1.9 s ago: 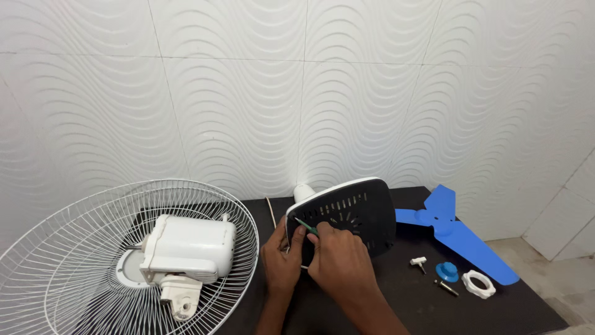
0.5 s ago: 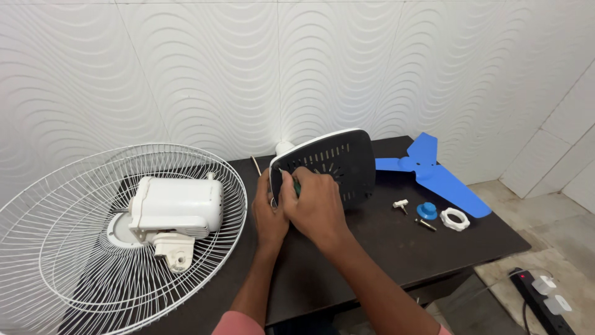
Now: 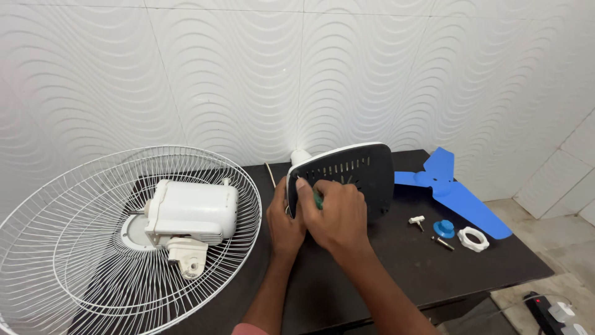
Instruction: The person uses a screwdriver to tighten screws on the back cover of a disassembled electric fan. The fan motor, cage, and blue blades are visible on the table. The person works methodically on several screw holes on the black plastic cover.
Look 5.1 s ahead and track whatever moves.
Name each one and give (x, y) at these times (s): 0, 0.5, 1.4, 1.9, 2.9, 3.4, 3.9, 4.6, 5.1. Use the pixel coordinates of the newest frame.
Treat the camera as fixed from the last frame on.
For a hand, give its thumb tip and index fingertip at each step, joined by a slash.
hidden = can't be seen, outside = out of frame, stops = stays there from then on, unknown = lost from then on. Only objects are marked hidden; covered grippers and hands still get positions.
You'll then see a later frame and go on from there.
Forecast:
right hand: (303, 184)/(317, 210) (308, 195)/(314, 191) (310, 190)/(323, 175) (311, 182)/(319, 189) (312, 188)/(320, 181) (315, 188)/(322, 177) (307, 193)/(323, 178) (313, 201)/(322, 178) (309, 204)/(320, 179)

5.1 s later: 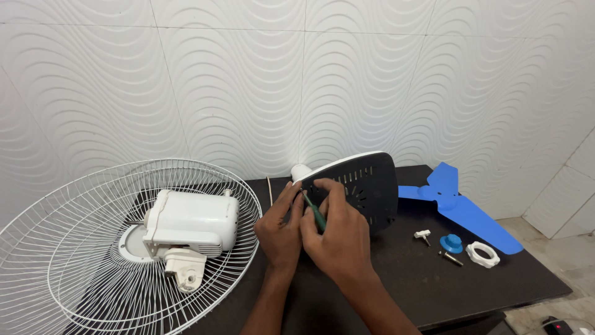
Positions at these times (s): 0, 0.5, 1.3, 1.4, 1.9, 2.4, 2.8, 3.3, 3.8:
green-handled screwdriver: (316, 212) (316, 216) (320, 215) (324, 218) (319, 211) (314, 203) (299, 234) (315, 232) (328, 231)
right hand: (309, 212)/(320, 187) (307, 215)/(317, 188) (310, 213)/(307, 204) (313, 206)/(310, 200) (310, 209)/(317, 206) (315, 200)/(320, 191) (317, 209)/(319, 207) (323, 209)/(319, 215) (322, 229)/(315, 246)

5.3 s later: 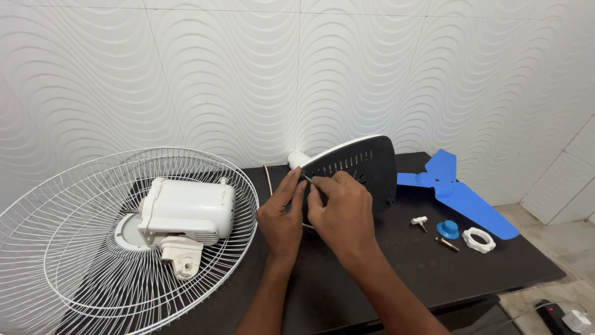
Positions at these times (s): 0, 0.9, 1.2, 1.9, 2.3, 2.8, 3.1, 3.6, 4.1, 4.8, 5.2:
green-handled screwdriver: (313, 184) (311, 183) (322, 191) (316, 188) (324, 194) (324, 194) (319, 193) (315, 193) (316, 201) (316, 199) (318, 196)
left hand: (303, 184)/(296, 167) (301, 185)/(296, 169) (302, 185)/(296, 168) (302, 185)/(296, 168) (301, 184)/(296, 167) (301, 181)/(296, 165) (298, 180)/(294, 164) (297, 180)/(292, 165) (298, 181)/(292, 164) (297, 181)/(292, 164) (297, 180)/(281, 157)
right hand: (312, 188)/(315, 180) (314, 179)/(318, 178) (319, 194)/(329, 168) (323, 184)/(329, 170) (312, 188)/(330, 169) (318, 187)/(328, 173) (313, 191)/(322, 171) (307, 190)/(307, 180) (309, 199)/(306, 197) (307, 193)/(307, 185) (312, 191)/(315, 186)

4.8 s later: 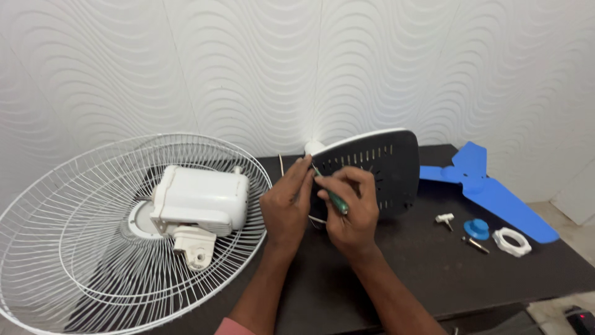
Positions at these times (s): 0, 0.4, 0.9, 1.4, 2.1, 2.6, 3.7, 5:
left hand: (311, 172)/(307, 154) (311, 171)/(295, 146) (314, 170)/(312, 153) (311, 171)/(311, 155) (310, 169)/(303, 153) stops
right hand: (322, 186)/(322, 177) (327, 184)/(331, 178) (327, 183)/(337, 172) (320, 185)/(327, 179) (326, 188)/(328, 185) (333, 191)/(331, 188) (328, 187)/(329, 179) (320, 192)/(325, 182)

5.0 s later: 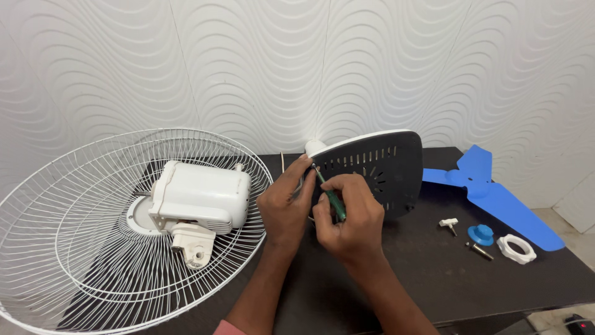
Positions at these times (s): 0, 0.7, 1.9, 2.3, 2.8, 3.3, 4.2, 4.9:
green-handled screwdriver: (331, 195) (337, 191) (332, 195) (332, 194) (330, 189) (321, 178) (321, 187) (321, 180)
right hand: (324, 194)/(328, 184) (331, 187)/(341, 188) (327, 194)/(330, 182) (325, 191)/(327, 180) (326, 181)/(335, 205) (324, 182)/(331, 196) (315, 191)/(325, 180) (324, 182)/(325, 188)

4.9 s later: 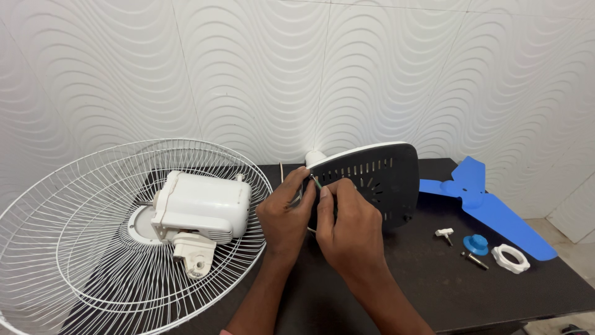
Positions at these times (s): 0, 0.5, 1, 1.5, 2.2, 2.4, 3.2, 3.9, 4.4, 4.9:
green-handled screwdriver: (322, 190) (327, 196) (327, 195) (326, 196) (325, 199) (327, 201) (355, 201) (391, 219) (438, 248) (446, 246)
small cover screw: (311, 175) (312, 175) (312, 176) (311, 176) (311, 177) (311, 176) (315, 179) (377, 220) hidden hidden
left hand: (311, 182)/(303, 168) (312, 182)/(303, 167) (311, 182)/(302, 166) (311, 182)/(303, 167) (311, 183)/(302, 168) (312, 182)/(302, 167) (317, 183)/(307, 169) (378, 227)/(375, 211) (430, 262)/(428, 251) (434, 264)/(424, 249)
right hand: (324, 191)/(325, 198) (325, 191)/(327, 197) (320, 198)/(330, 183) (321, 201)/(333, 176) (326, 204)/(329, 194) (322, 204)/(329, 199) (360, 205)/(359, 199) (380, 220)/(376, 223) (431, 255)/(430, 261) (436, 254)/(438, 258)

